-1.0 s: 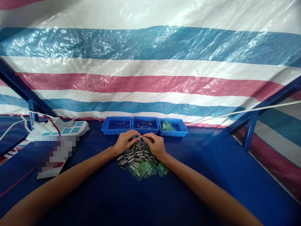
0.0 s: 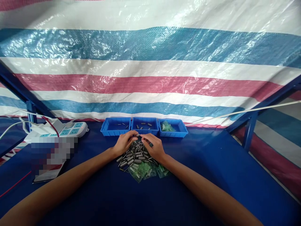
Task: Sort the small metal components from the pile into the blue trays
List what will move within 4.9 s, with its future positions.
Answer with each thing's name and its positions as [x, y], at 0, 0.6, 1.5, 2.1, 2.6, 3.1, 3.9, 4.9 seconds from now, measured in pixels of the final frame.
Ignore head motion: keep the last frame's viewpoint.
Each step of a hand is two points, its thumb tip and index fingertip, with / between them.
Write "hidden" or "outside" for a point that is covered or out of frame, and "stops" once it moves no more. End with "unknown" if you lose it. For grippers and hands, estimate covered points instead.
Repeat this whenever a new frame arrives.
right hand: [144, 140]/[140, 136] [143, 140]/[142, 141] [143, 139]/[141, 138] [144, 138]/[142, 138] [144, 138]/[145, 140] [145, 138]/[142, 136] stops

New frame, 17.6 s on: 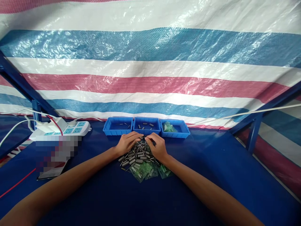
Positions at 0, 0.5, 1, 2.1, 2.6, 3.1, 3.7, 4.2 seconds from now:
left hand: [139, 140]/[143, 136] [138, 139]/[139, 136] [140, 142]/[143, 137] [137, 141]/[140, 137] [141, 142]/[142, 138] [140, 141]/[139, 143] [141, 143]/[143, 140] [139, 140]/[141, 138]
right hand: [147, 138]/[146, 141] [143, 142]/[143, 143] [145, 140]/[144, 142] [142, 142]/[142, 140] [147, 139]/[146, 146] [142, 143]/[142, 143] [144, 141]/[147, 148] [145, 140]/[145, 144]

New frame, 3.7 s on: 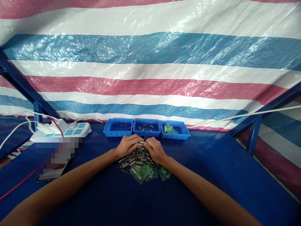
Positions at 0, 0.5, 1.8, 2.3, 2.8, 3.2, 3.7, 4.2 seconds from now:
small silver metal cylinder: [142, 143] [142, 140] [141, 141] [148, 134] [155, 126] [148, 125] stops
left hand: [141, 144]/[143, 141] [139, 141]/[141, 140] [139, 141]/[135, 147] [138, 140]/[142, 136] stops
right hand: [144, 142]/[147, 149] [145, 141]/[145, 145] [143, 144]/[142, 145] [150, 136]/[149, 141] [157, 127]/[156, 133] [156, 127]/[156, 133] [152, 137]/[153, 142] [151, 139]/[151, 141]

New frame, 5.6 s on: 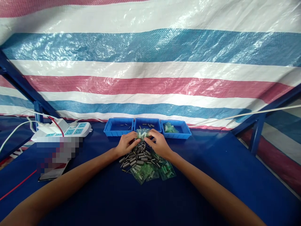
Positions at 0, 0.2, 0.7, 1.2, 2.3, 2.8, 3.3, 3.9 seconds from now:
small green plastic bag of metal parts: [143, 134] [142, 135] [141, 138] [141, 137] [142, 137] [142, 137] [142, 139] [142, 140]
right hand: [145, 138]/[147, 140] [144, 139]/[148, 142] [143, 142]/[144, 144] [145, 139]/[147, 144] [145, 140]/[147, 146] [144, 140]/[148, 144] [145, 142]/[150, 146] [145, 140]/[144, 142]

